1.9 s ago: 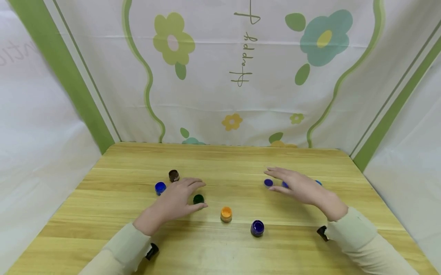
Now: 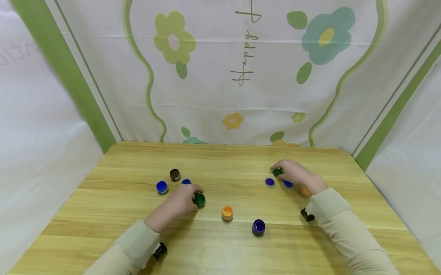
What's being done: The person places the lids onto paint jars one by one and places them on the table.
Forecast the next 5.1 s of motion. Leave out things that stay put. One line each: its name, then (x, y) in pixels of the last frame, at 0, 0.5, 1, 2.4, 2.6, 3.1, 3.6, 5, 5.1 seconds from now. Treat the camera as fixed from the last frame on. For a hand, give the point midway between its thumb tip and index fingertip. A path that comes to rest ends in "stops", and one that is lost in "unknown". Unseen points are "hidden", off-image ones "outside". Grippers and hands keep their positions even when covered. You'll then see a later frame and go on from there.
green paint jar: (200, 200) (199, 200) (199, 195) (212, 188) (215, 186) (221, 184) (227, 182) (232, 184) (231, 184)
green lid: (278, 172) (278, 172) (279, 172) (262, 170) (257, 170) (244, 171) (236, 174) (234, 179) (234, 179)
left hand: (199, 203) (198, 205) (199, 200) (212, 193) (216, 190) (222, 186) (228, 185) (233, 185) (233, 185)
right hand: (275, 174) (276, 174) (276, 174) (260, 173) (256, 174) (242, 175) (233, 179) (231, 185) (231, 185)

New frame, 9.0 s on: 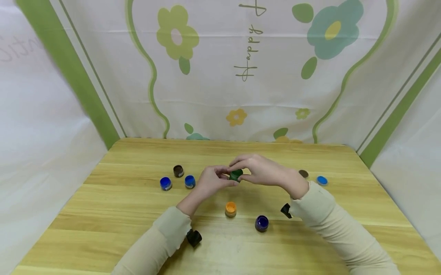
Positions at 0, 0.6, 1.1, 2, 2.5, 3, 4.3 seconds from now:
green lid: (237, 173) (238, 174) (238, 175) (237, 173) (235, 171) (234, 166) (228, 172)
right hand: (233, 177) (234, 179) (235, 180) (234, 177) (232, 173) (236, 169) (267, 176)

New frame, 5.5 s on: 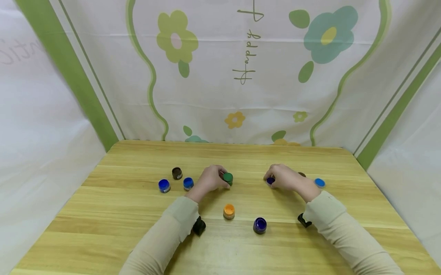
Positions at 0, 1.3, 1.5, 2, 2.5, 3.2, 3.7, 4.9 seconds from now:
purple paint jar: (260, 225) (260, 225) (260, 225) (260, 225) (260, 226) (261, 224) (256, 209) (226, 182)
purple lid: (270, 180) (268, 180) (268, 181) (269, 182) (270, 184) (273, 184) (272, 183) (261, 179)
left hand: (229, 183) (241, 187) (248, 195) (260, 220) (263, 232) (262, 233) (259, 217) (229, 186)
right hand: (268, 184) (266, 184) (265, 185) (266, 187) (268, 189) (270, 190) (269, 188) (257, 184)

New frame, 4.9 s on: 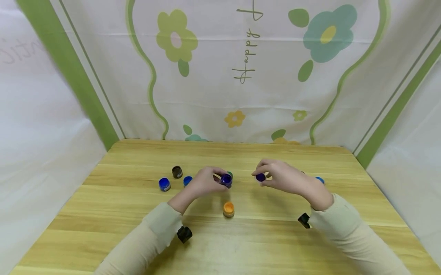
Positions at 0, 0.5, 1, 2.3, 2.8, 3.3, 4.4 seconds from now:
purple lid: (260, 177) (249, 173) (239, 174) (237, 177) stops
left hand: (228, 184) (230, 182) (232, 182) (235, 182) stops
right hand: (257, 183) (245, 179) (236, 178) (232, 181) stops

